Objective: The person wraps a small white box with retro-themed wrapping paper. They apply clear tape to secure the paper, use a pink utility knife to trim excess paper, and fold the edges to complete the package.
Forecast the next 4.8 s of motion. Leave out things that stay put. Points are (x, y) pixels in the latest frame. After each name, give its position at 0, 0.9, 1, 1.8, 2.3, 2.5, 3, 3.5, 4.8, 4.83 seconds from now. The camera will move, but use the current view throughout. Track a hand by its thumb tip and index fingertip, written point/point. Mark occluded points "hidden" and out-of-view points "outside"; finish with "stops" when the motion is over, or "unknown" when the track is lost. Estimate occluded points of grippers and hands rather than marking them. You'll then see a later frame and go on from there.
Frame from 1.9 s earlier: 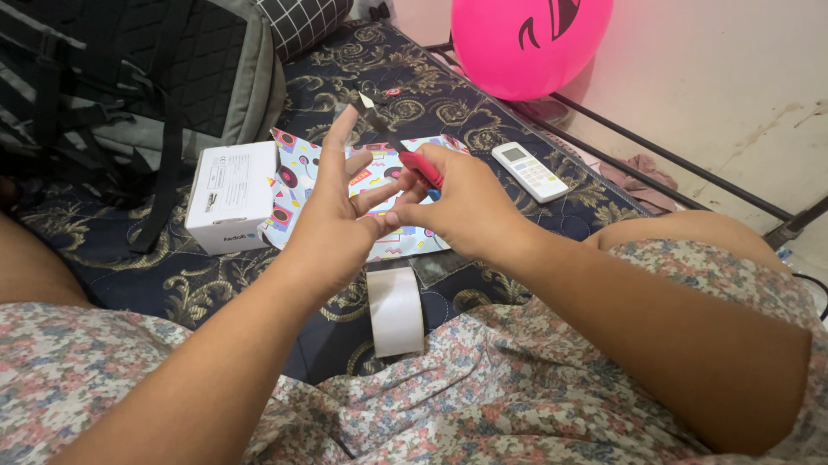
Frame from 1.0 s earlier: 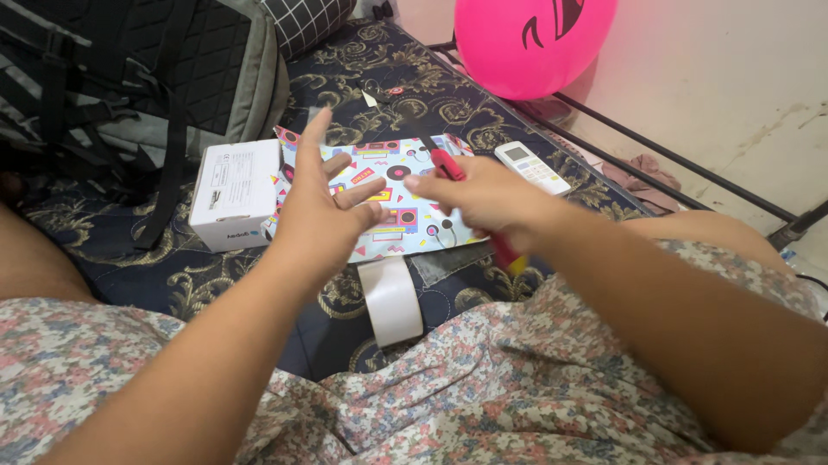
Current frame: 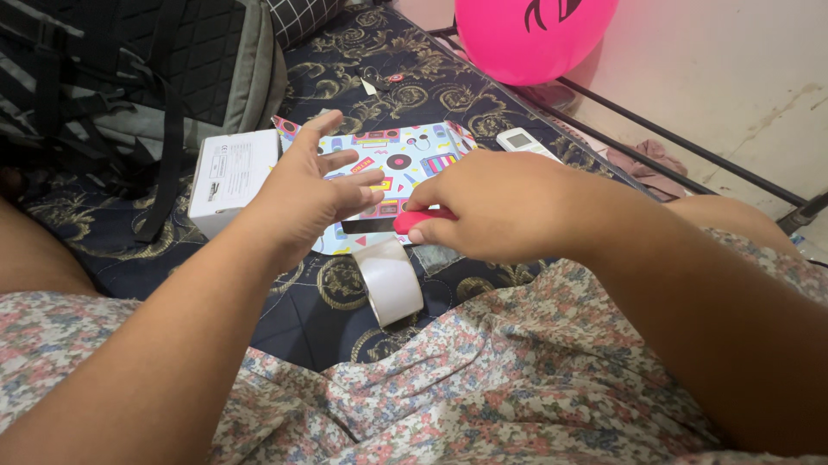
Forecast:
pink utility knife: (414, 222) (411, 224) (413, 223) (399, 225) (400, 223) (408, 219) (413, 215) (425, 215) (473, 273) (473, 273)
roll of clear tape: (388, 283) (379, 279) (379, 278) (380, 276) (380, 277) (375, 275) (374, 276) (417, 415) stops
left hand: (373, 195)/(337, 116) (382, 198)/(349, 113) (380, 198)/(348, 113) (388, 198)/(367, 110) (386, 194)/(358, 109) (375, 185)/(341, 111) (291, 93)/(332, 112) (271, 89)/(319, 110) (236, 136)/(343, 132) (238, 136)/(347, 132)
right hand: (420, 241)/(418, 224) (412, 240)/(425, 224) (416, 238)/(424, 220) (397, 237)/(409, 225) (399, 236)/(419, 229) (408, 232)/(435, 230) (412, 228)/(436, 219) (425, 226)/(442, 220) (420, 170)/(410, 196) (419, 160)/(406, 189)

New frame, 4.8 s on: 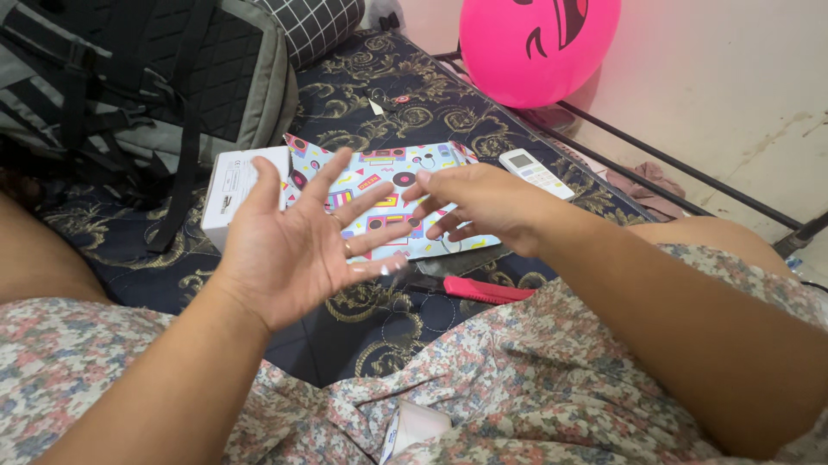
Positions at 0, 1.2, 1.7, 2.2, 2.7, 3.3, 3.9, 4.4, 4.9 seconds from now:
retro-patterned wrapping paper: (391, 203) (391, 203) (391, 203) (382, 182) (379, 171) (380, 141) (422, 164) (407, 138) (391, 146)
piece of clear tape: hidden (444, 144) (449, 140) (443, 144) (449, 142) (495, 63) (481, 125) (506, 94) (437, 152)
left hand: (251, 152)/(355, 149) (344, 229)/(356, 245) (365, 248)/(392, 262) (375, 198)/(403, 217) (413, 168)/(427, 183) (426, 124)/(443, 133) (419, 158)/(451, 169) (441, 135)/(460, 152) (378, 159)/(413, 165)
right hand: (424, 176)/(410, 204) (467, 141)/(466, 149) (472, 142)/(466, 143) (469, 143)/(460, 149) (478, 135)/(468, 142) (538, 66)/(521, 78) (505, 119)/(502, 130) (516, 104)/(520, 83) (462, 143)/(479, 120)

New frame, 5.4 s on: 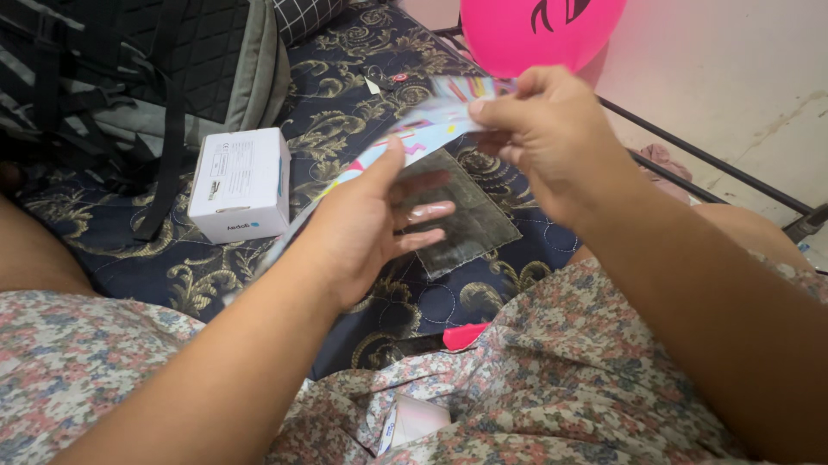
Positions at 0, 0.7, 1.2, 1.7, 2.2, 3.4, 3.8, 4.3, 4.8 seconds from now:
retro-patterned wrapping paper: (395, 142) (331, 65) (336, 195) (354, 163) (321, 157) (286, 179) stops
piece of clear tape: (455, 114) (441, 132) (431, 143) (473, 130) (469, 108) (432, 139) stops
left hand: (393, 140)/(431, 151) (340, 93)/(370, 108) (371, 155)/(427, 164) (392, 155)/(422, 156) (384, 134)/(417, 146) (390, 128)/(422, 137) (399, 117)/(417, 122) (405, 121)/(423, 124) (410, 117)/(428, 117)
right hand: (483, 104)/(507, 85) (484, 85)/(509, 49) (449, 136)/(451, 113) (478, 117)/(486, 101) (496, 89)/(494, 70) (461, 119)/(492, 88) (459, 116)/(484, 89) (459, 121)/(481, 93) (460, 121)/(479, 98)

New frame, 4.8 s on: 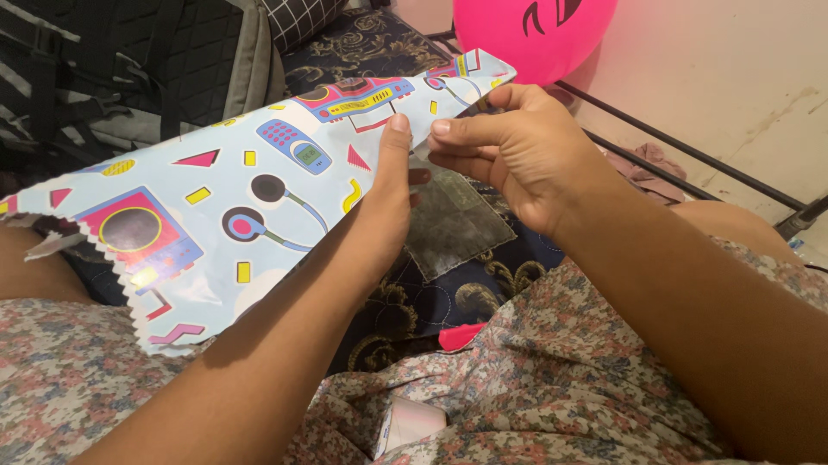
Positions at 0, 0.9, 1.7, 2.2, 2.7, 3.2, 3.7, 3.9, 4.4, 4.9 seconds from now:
retro-patterned wrapping paper: (274, 181) (278, 178) (297, 156) (311, 162) (312, 152) (292, 156) (294, 150) (296, 148) (299, 137) (302, 138)
left hand: (399, 117)/(418, 117) (406, 117)/(427, 116) (398, 112)/(436, 126) (401, 116)/(447, 127) (400, 109)/(442, 125) (377, 107)/(411, 116) (399, 114)/(427, 128) (403, 112)/(434, 128) (404, 106)/(426, 128) (420, 115)/(435, 141)
right hand: (448, 121)/(468, 97) (447, 116)/(450, 102) (445, 105)/(435, 128) (439, 103)/(432, 126) (450, 97)/(430, 130) (477, 73)/(470, 145) (468, 83)/(468, 78) (461, 108)/(458, 100) (445, 153)/(438, 112) (437, 124)/(444, 125)

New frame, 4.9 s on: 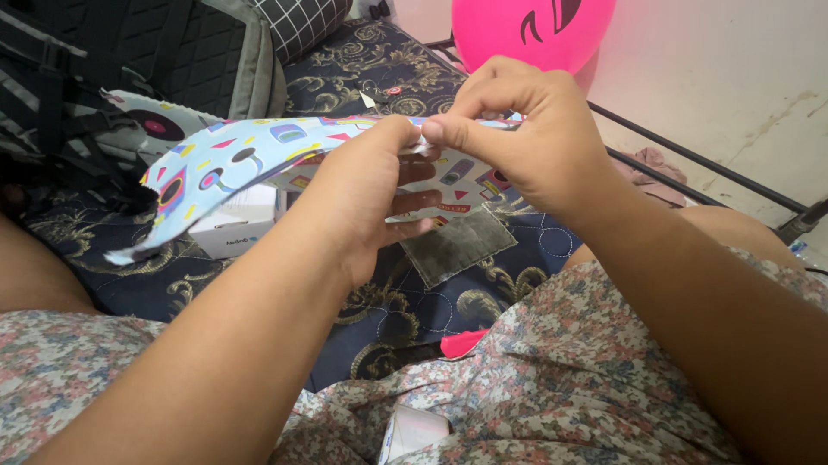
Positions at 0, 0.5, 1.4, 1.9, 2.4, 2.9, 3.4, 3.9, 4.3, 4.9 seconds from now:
left hand: (419, 126)/(434, 151) (408, 125)/(422, 145) (403, 126)/(401, 159) (391, 123)/(394, 156) (404, 133)/(424, 153) (388, 127)/(397, 154) (388, 128)/(394, 158) (400, 132)/(408, 154) (408, 132)/(414, 151) (410, 133)/(421, 149)
right hand: (435, 135)/(442, 136) (428, 152)/(431, 134) (424, 145)/(443, 115) (473, 74)/(497, 127) (459, 115)/(471, 131) (445, 124)/(445, 134) (435, 121)/(447, 141) (449, 124)/(437, 155) (443, 131)/(436, 153) (456, 118)/(455, 138)

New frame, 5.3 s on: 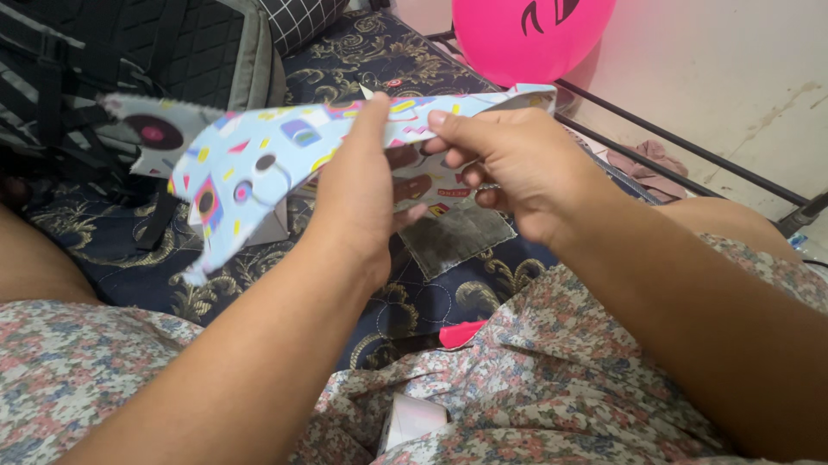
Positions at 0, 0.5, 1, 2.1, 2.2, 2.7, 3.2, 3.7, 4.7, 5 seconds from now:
retro-patterned wrapping paper: (323, 141) (331, 130) (333, 124) (344, 126) (340, 122) (324, 118) (333, 130) (333, 128) (345, 127) (341, 127)
left hand: (381, 107)/(412, 129) (375, 111)/(404, 125) (370, 94)/(425, 120) (386, 105)/(448, 148) (381, 101)/(442, 141) (356, 99)/(386, 119) (395, 110)/(415, 134) (397, 110)/(417, 133) (414, 126)/(417, 144) (409, 123)/(410, 142)
right hand: (437, 123)/(440, 151) (478, 84)/(467, 131) (463, 114)/(453, 149) (448, 156)/(444, 167) (444, 147)/(441, 153) (457, 106)/(446, 101) (457, 98)/(458, 51) (458, 107)/(467, 67) (439, 130)/(471, 86) (442, 126)/(492, 80)

